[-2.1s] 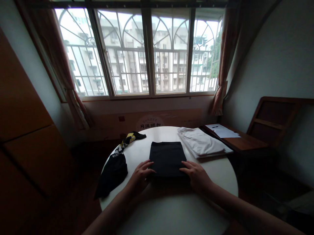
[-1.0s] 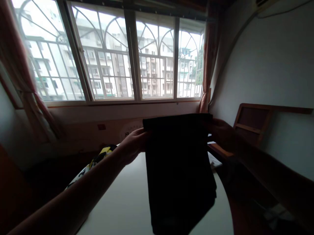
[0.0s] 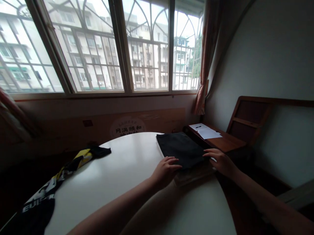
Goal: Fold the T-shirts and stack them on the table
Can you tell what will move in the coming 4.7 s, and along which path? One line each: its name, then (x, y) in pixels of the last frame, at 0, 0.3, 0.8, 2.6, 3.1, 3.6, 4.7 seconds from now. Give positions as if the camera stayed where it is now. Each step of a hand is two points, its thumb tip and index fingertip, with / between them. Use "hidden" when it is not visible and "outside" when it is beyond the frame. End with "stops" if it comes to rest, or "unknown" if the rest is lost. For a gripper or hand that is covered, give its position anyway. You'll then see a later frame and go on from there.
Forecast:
folded plain black T-shirt: (182, 150) (183, 153) (183, 155) (183, 158) stops
black T-shirt with yellow and white print: (54, 186) (54, 186) (54, 186) (54, 186) (54, 186) (33, 208) (118, 205)
left hand: (178, 171)/(183, 168) (178, 182)/(185, 177) outside unknown
right hand: (210, 159)/(203, 157) (213, 163)/(207, 163) (180, 153)/(180, 144) (136, 195)/(131, 189) (135, 195)/(132, 190) (135, 195)/(132, 189) (137, 183)/(136, 183)

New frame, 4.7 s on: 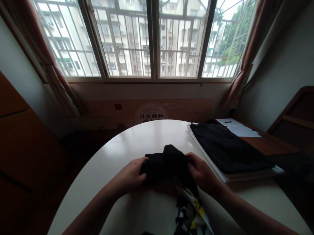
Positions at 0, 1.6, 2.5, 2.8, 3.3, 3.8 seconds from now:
black T-shirt with yellow and white print: (176, 180) (166, 193) (165, 187) (164, 189) (164, 191) (166, 192)
left hand: (144, 175)/(152, 163) (106, 147)/(110, 147) (141, 169)/(141, 162) (138, 167)/(139, 168) (147, 168)/(150, 161) (139, 172)/(142, 165)
right hand: (183, 163)/(180, 162) (204, 156)/(205, 172) (181, 162)/(178, 161) (182, 160)/(185, 166) (178, 165)/(176, 158) (188, 160)/(188, 161)

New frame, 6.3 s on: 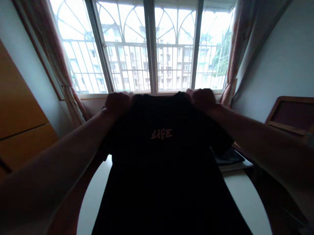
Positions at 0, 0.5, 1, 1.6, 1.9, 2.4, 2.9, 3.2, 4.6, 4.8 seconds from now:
black T-shirt with yellow and white print: (164, 166) (166, 176) (165, 174) (163, 173) (163, 173) (162, 176) (161, 171) (164, 180) (158, 200) (157, 201)
right hand: (185, 94)/(190, 94) (170, 129)/(172, 130) (161, 140)/(166, 134) (166, 139)/(172, 135) (166, 139)/(171, 135) (166, 139)/(169, 134) (191, 218)/(181, 194) outside outside outside

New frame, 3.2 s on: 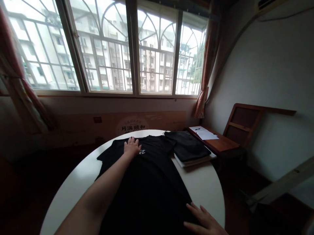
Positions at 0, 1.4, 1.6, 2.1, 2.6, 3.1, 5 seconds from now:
black T-shirt with yellow and white print: (145, 181) (137, 199) (136, 200) (137, 203) (133, 198) (132, 183) hidden
left hand: (141, 146)/(138, 141) outside outside outside outside (97, 160)/(93, 162) unknown
right hand: outside/(185, 224) (211, 223)/(200, 218) (213, 229)/(200, 225) outside (190, 204)/(185, 205) (126, 147)/(125, 143) (121, 162)/(123, 155)

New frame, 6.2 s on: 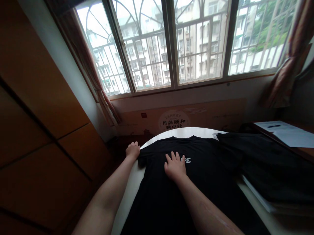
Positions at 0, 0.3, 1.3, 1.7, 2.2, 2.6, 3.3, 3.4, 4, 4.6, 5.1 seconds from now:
black T-shirt with yellow and white print: (185, 184) (186, 187) (185, 188) (184, 185) (184, 183) (184, 183) (184, 177) (183, 176) (185, 178) (181, 177) (181, 177)
left hand: (140, 146)/(139, 146) (142, 158)/(140, 155) (150, 151)/(154, 148) (159, 149)/(154, 143) (158, 142)/(154, 139) (160, 146)/(153, 142) (160, 144)/(153, 141) (160, 144)/(153, 141) (183, 141)/(180, 136) (217, 151)/(213, 145) (219, 152)/(213, 145)

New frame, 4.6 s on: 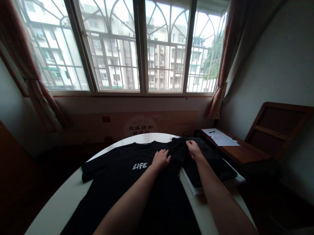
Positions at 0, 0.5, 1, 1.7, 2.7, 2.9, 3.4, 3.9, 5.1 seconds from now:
black T-shirt with yellow and white print: (137, 189) (137, 190) (135, 191) (135, 193) (137, 188) (135, 188) (136, 189) (136, 191) (138, 196)
left hand: (171, 157)/(169, 151) (172, 157)/(169, 152) (153, 144)/(159, 142) (160, 154)/(160, 152) (170, 144)/(166, 144) (169, 142)/(165, 142) (166, 139)/(166, 139) (174, 152)/(172, 145) (168, 171)/(170, 169)
right hand: (187, 142)/(185, 142) (181, 150)/(183, 138) (173, 149)/(172, 139) (177, 160)/(173, 154) (179, 166)/(178, 163) (180, 166)/(179, 162) (180, 165)/(174, 161) (180, 167)/(175, 169) (178, 168)/(176, 168)

